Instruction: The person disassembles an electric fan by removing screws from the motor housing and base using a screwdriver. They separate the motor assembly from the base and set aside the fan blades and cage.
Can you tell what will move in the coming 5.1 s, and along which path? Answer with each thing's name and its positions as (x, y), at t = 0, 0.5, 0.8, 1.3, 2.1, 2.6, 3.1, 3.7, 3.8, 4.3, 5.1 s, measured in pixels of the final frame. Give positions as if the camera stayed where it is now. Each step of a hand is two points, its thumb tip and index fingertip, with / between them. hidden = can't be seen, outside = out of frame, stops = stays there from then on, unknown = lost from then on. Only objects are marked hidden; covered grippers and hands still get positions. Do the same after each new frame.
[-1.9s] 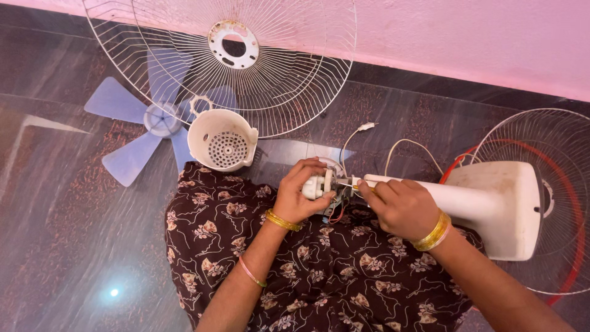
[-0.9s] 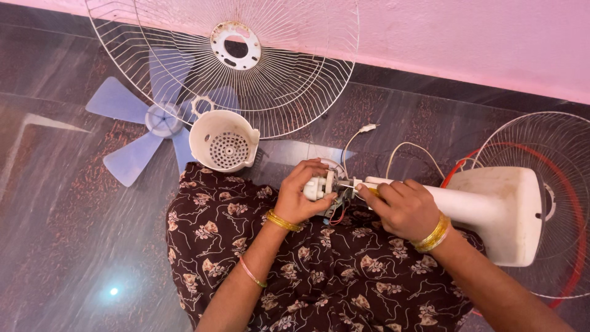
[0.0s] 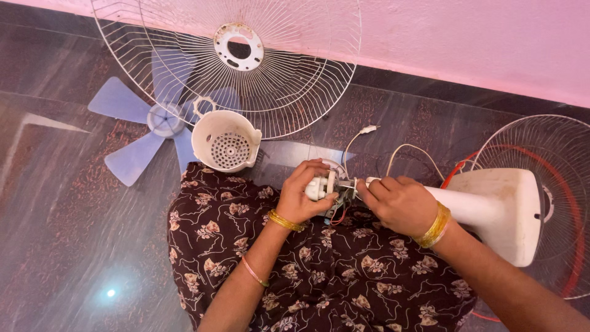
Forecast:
right hand: (376, 201)/(361, 182) (367, 194)/(357, 195) (367, 196)/(357, 198) (373, 204)/(361, 188) (366, 204)/(357, 186) (380, 205)/(358, 180) (366, 197)/(354, 188) (370, 200)/(354, 179) (373, 201)/(355, 178) (366, 196)/(352, 181) (372, 206)/(351, 182)

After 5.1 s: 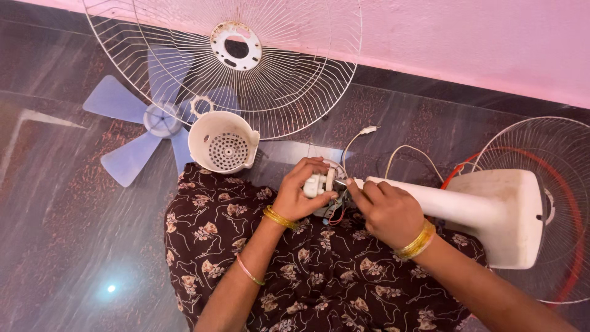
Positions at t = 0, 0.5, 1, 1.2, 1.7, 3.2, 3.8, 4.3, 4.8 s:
yellow-handled screwdriver: (354, 187) (354, 189) (355, 189) (355, 189) (354, 187) (354, 193) (371, 203) (353, 204) (351, 205)
left hand: (336, 197)/(327, 173) (337, 195)/(328, 172) (338, 195)/(329, 172) (338, 196)/(329, 173) (338, 196)/(329, 173) (335, 187)/(329, 163) (331, 183)/(331, 161) (320, 175)/(326, 155) (344, 193)/(318, 157)
right hand: (372, 206)/(351, 182) (364, 199)/(347, 181) (369, 198)/(349, 181) (367, 196)/(349, 181) (372, 204)/(351, 179) (350, 192)/(355, 182) (358, 200)/(364, 193) (358, 222)/(354, 197) (360, 224)/(348, 202)

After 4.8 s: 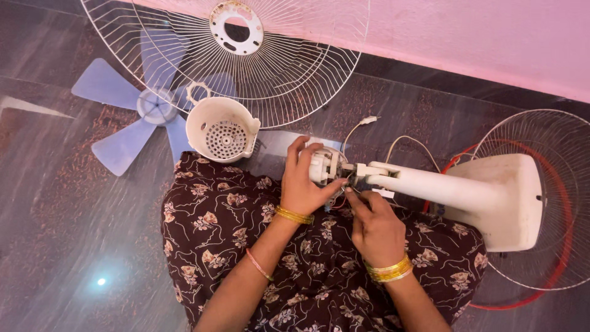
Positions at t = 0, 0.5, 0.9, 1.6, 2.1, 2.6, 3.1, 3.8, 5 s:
left hand: (344, 182)/(318, 145) (335, 190)/(322, 144) (334, 195)/(324, 145) stops
right hand: (359, 213)/(348, 190) (358, 207)/(353, 188) (359, 208)/(354, 189) (359, 210)/(358, 192) (359, 209)/(355, 191) (358, 211)/(352, 192) (359, 210)/(353, 192) (364, 207)/(359, 187) (365, 204)/(360, 185)

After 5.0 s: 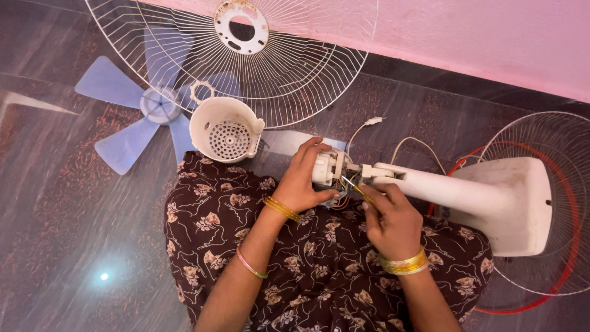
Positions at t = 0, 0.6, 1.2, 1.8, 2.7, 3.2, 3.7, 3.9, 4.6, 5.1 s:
yellow-handled screwdriver: (360, 192) (350, 185) (348, 176) (348, 175) (376, 192) (365, 180) stops
left hand: (336, 196)/(328, 148) (335, 191)/(327, 149) (327, 189)/(327, 148) (328, 188)/(327, 149) (333, 186)/(326, 149) (331, 184)/(327, 154) (335, 183)/(335, 155) (355, 197)/(358, 179) (350, 186)/(355, 181) (354, 186)/(355, 184)
right hand: (367, 205)/(362, 186) (343, 186)/(348, 179) (343, 183)/(348, 178) (344, 182)/(349, 172) (366, 194)/(366, 187) (358, 183)/(365, 168) (364, 188)/(368, 180) stops

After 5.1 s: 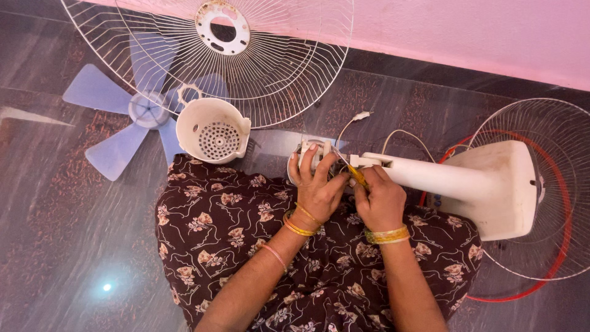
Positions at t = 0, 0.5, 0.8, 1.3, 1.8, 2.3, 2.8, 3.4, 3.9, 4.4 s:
yellow-handled screwdriver: (355, 172) (354, 173) (353, 171) (353, 171) (359, 172) (356, 182) (365, 181) (394, 178) (413, 167) (404, 178)
white fan body with motor and base: (430, 177) (429, 176) (429, 175) (430, 175) (431, 175) (434, 177) (433, 177) (433, 178) (439, 180) (438, 190)
left hand: (345, 180)/(345, 178) (344, 180)/(345, 177) (342, 180)/(344, 177) (340, 179)/(342, 177) (346, 179)/(344, 176) (337, 179)/(347, 166) (336, 181)/(342, 169) (336, 189)/(342, 184) (327, 163)/(299, 133) (324, 194)/(320, 149)
right hand: (354, 182)/(358, 171) (356, 183)/(358, 172) (356, 183)/(358, 175) (357, 184)/(354, 165) (361, 181)/(361, 168) (348, 188)/(352, 177) (355, 184)/(362, 176) (387, 175)/(392, 164) (406, 176)/(405, 156) (407, 197)/(387, 159)

